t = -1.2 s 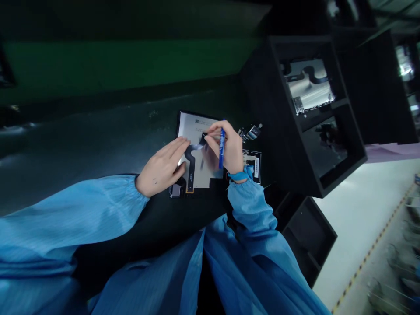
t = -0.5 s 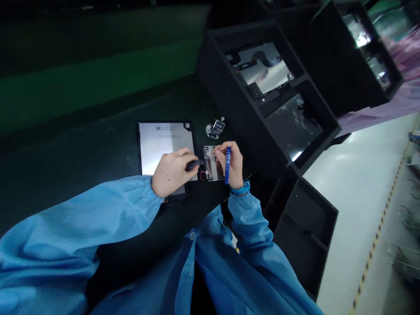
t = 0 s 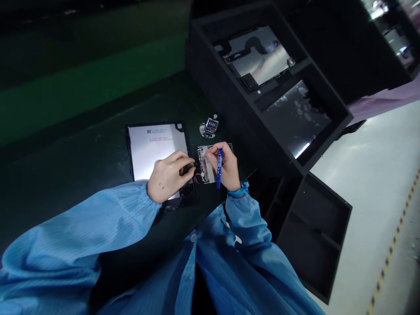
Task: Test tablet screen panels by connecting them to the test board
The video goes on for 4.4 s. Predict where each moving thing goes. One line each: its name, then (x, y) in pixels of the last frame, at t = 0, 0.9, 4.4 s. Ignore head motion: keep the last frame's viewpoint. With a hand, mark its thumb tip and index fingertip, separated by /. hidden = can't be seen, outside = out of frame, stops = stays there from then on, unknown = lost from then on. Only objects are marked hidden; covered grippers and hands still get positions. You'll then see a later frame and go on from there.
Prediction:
blue pen: (219, 168) (212, 169) (367, 168)
left hand: (194, 165)/(196, 163) (194, 164)/(199, 164) outside
right hand: (206, 154)/(211, 153) (204, 161)/(206, 155) (309, 147)/(273, 124)

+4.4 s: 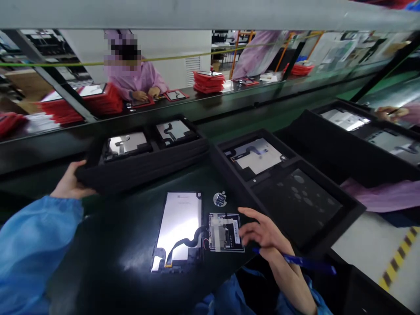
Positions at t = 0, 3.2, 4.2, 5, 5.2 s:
blue pen: (295, 261) hidden (233, 253) (206, 281) (205, 279)

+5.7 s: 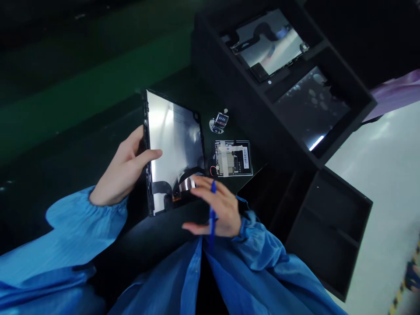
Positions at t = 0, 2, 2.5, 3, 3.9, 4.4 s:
blue pen: (213, 213) (224, 174) (218, 177) (216, 175) (211, 173) (233, 131)
right hand: (188, 220)/(188, 191) (204, 167)/(223, 129) (208, 168)/(223, 131) (196, 166)/(220, 132) (188, 169)/(218, 131) (214, 106)/(215, 111)

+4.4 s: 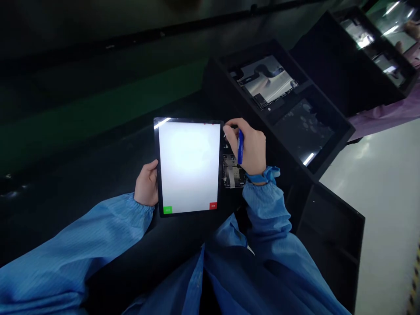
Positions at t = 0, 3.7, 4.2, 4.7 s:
tablet screen panel with flex cable: (189, 166) hidden hidden (174, 161)
blue pen: (240, 148) (247, 174) (245, 174) (234, 181)
right hand: (226, 126)/(225, 130) (241, 164)/(236, 163) (239, 163)/(234, 163) (225, 177)/(226, 173)

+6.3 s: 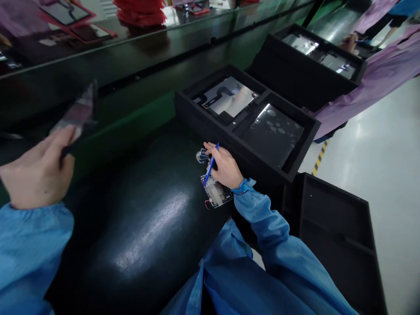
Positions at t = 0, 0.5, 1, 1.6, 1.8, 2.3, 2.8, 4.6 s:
tablet screen panel with flex cable: hidden (80, 136) (68, 151) stops
blue pen: (211, 165) (229, 186) (231, 190) (228, 189) (228, 189) (227, 188) (227, 188) hidden
tablet screen panel with flex cable: (226, 98) (226, 98) (226, 98) (232, 89) (234, 84) (211, 61) hidden (229, 97)
tablet screen panel with flex cable: (273, 135) (273, 135) (273, 135) (273, 135) (273, 135) (273, 135) (273, 135) (200, 141)
right hand: (212, 164)/(203, 155) (222, 176)/(220, 175) (226, 180)/(225, 177) (225, 181)/(224, 177) stops

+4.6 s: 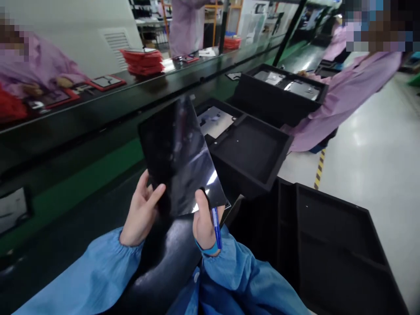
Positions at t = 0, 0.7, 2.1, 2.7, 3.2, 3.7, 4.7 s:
blue pen: hidden (212, 213) (185, 213) (181, 194) (198, 210) (210, 198) (210, 203)
tablet screen panel with flex cable: (180, 159) (149, 203) (159, 208) stops
left hand: (163, 182)/(150, 158) (136, 196)/(136, 195) (143, 209)/(138, 189) (165, 199)/(168, 197) (177, 211)/(177, 207) (182, 206)/(185, 202) (187, 209)/(189, 206)

